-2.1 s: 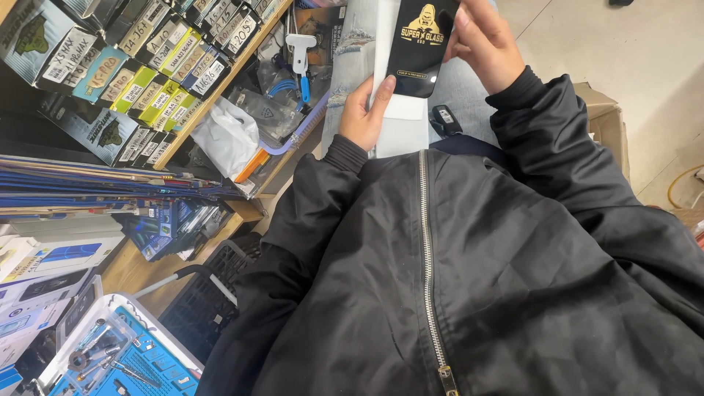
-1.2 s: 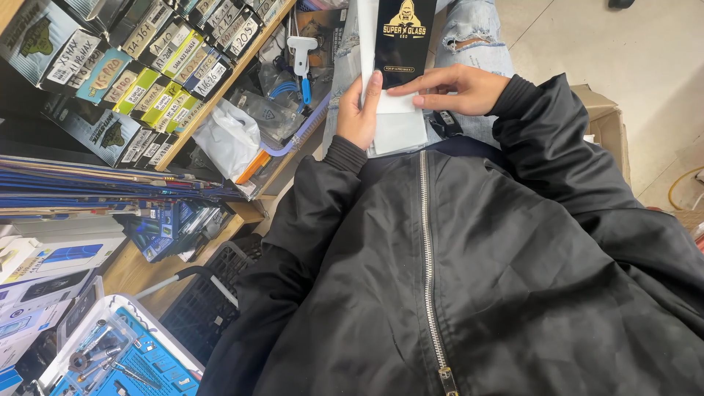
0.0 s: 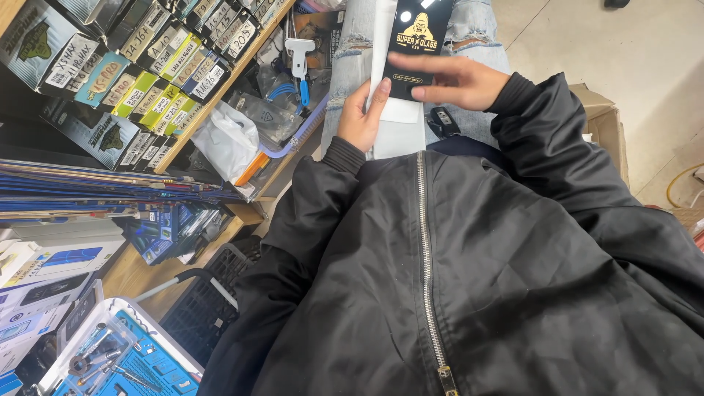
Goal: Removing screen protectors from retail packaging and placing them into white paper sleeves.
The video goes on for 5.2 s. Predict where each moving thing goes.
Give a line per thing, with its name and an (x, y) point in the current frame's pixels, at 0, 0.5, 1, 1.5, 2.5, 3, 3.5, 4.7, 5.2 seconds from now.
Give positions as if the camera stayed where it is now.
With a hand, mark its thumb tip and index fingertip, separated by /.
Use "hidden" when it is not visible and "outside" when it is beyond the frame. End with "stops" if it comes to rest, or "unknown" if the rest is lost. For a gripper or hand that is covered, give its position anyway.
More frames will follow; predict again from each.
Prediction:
black Super X Glass screen protector: (418, 40) (422, 44) (425, 46) (428, 45) (400, 36) (406, 36) (422, 45) (392, 34) (423, 45)
white paper sleeve: (381, 62) (386, 64) (386, 65) (389, 67) (366, 60) (371, 60) (382, 65) (362, 59) (383, 67)
left hand: (386, 84)/(396, 79) (391, 87)/(398, 84) (392, 88)/(400, 87) (394, 89)/(402, 84) (372, 76)/(383, 76) (377, 79)/(387, 84) (387, 85)/(395, 83) (367, 75)/(378, 78) (387, 86)/(396, 88)
right hand: (418, 93)/(393, 60) (436, 41)/(423, 13) (421, 63)/(407, 22) (424, 52)/(412, 31) (412, 105)/(384, 82) (418, 86)/(396, 67) (443, 35)/outside (414, 100)/(391, 88) (437, 37)/outside

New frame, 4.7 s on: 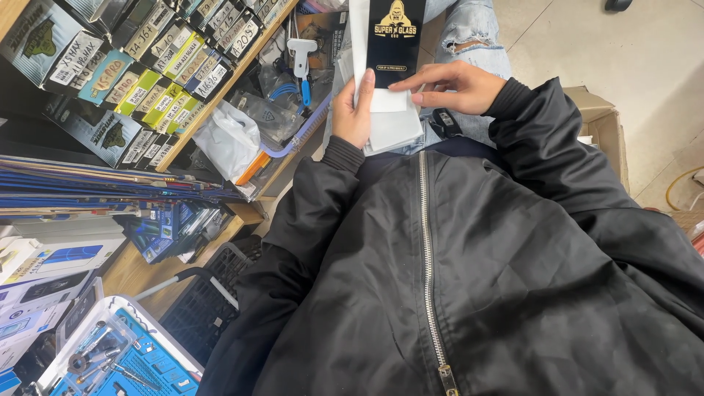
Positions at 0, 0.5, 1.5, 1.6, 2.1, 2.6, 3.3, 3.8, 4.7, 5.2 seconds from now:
black Super X Glass screen protector: (395, 33) (426, 45) (423, 43) (425, 45) (431, 49) (402, 35) (415, 37) (424, 44) (422, 42) (427, 45)
white paper sleeve: (364, 58) (385, 66) (382, 65) (385, 66) (390, 67) (367, 59) (377, 60) (384, 65) stops
left hand: (369, 74)/(380, 77) (389, 85)/(398, 87) (389, 85)/(397, 77) (390, 85)/(399, 81) (394, 88)/(402, 84) (373, 76)/(383, 76) (383, 80)/(393, 77) (390, 85)/(398, 83) (386, 82)/(393, 72) (389, 85)/(397, 80)
right hand: (416, 99)/(393, 88) (440, 36)/outside (417, 82)/(397, 54) (421, 68)/(407, 31) (431, 42)/outside (408, 104)/(384, 65) (426, 62)/(410, 40) (441, 37)/outside (414, 79)/(391, 74) (456, 20)/outside

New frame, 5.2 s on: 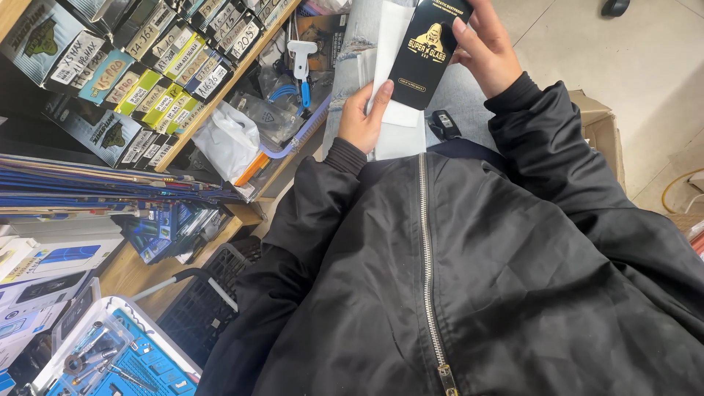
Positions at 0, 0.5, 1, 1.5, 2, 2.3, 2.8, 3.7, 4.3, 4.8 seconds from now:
black Super X Glass screen protector: (427, 48) (410, 38) (420, 44) (430, 50) (419, 44) (420, 45) (429, 45) (440, 47) stops
white paper sleeve: (386, 65) (372, 60) (382, 61) (389, 67) (382, 63) (382, 63) (388, 63) (395, 64) stops
left hand: (389, 87)/(397, 82) (377, 80)/(388, 81) (385, 83)/(393, 83) (391, 87)/(398, 83) (383, 83)/(392, 78) (385, 84)/(394, 78) (390, 86)/(396, 78) (398, 92)/(401, 82) stops
right hand: (456, 24)/outside (415, 93)/(395, 58) (431, 55)/(415, 35) (433, 45)/outside (414, 107)/(387, 77) (419, 82)/(398, 58) (458, 22)/outside (437, 41)/(428, 48) (419, 78)/(413, 54) (444, 36)/(437, 26)

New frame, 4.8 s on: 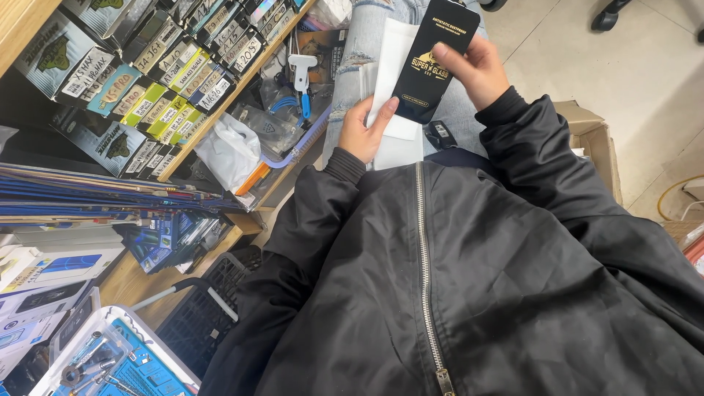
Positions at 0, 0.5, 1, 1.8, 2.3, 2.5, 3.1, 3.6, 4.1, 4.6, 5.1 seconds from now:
black Super X Glass screen protector: (433, 61) (435, 62) (431, 61) (429, 55) (427, 59) (425, 59) (421, 58) (425, 63) (422, 63) (419, 57) (422, 56)
right hand: (438, 50)/(430, 41) (407, 121)/(404, 49) (448, 36)/(452, 15) (419, 108)/(414, 65) (455, 30)/outside (451, 39)/outside (416, 95)/(390, 82) (439, 47)/(438, 3) (418, 86)/(395, 77) (463, 26)/(452, 51) (422, 64)/(409, 65)

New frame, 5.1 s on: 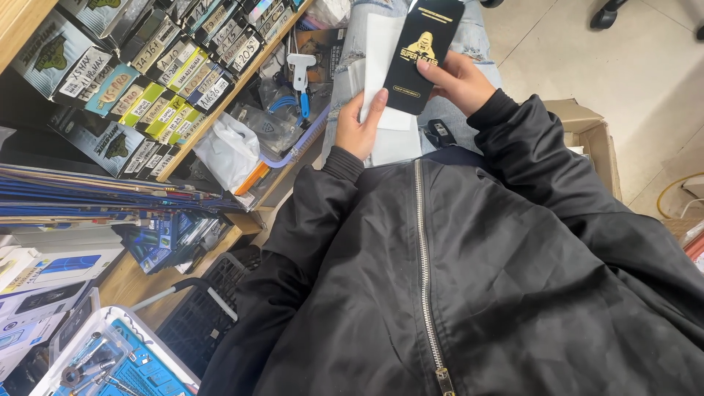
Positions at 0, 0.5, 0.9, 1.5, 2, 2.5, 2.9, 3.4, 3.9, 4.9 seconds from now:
black Super X Glass screen protector: (421, 54) (431, 60) (417, 86) (467, 18) (456, 23) (456, 27) (457, 31) (435, 48) (417, 53) hidden
white paper sleeve: (380, 70) (388, 72) (382, 109) (401, 113) (402, 112) (406, 112) (407, 115) (409, 115) (405, 114) (417, 73)
left hand: (384, 94)/(390, 90) (379, 91)/(387, 83) (382, 92)/(387, 87) (398, 103)/(400, 96) (399, 103)/(403, 101) (396, 101)/(399, 105) (396, 101)/(398, 106) (395, 100)/(397, 106) (390, 97)/(391, 105) (390, 98)/(391, 99)
right hand: (422, 62)/(408, 63) (429, 54)/(419, 52) (413, 79)/(410, 87) (480, 12)/(476, 8) (464, 21)/(453, 28) (464, 22)/(451, 35) (465, 18)/(454, 41) (430, 52)/(430, 44) (420, 74)/(423, 36) (427, 61)/(435, 44)

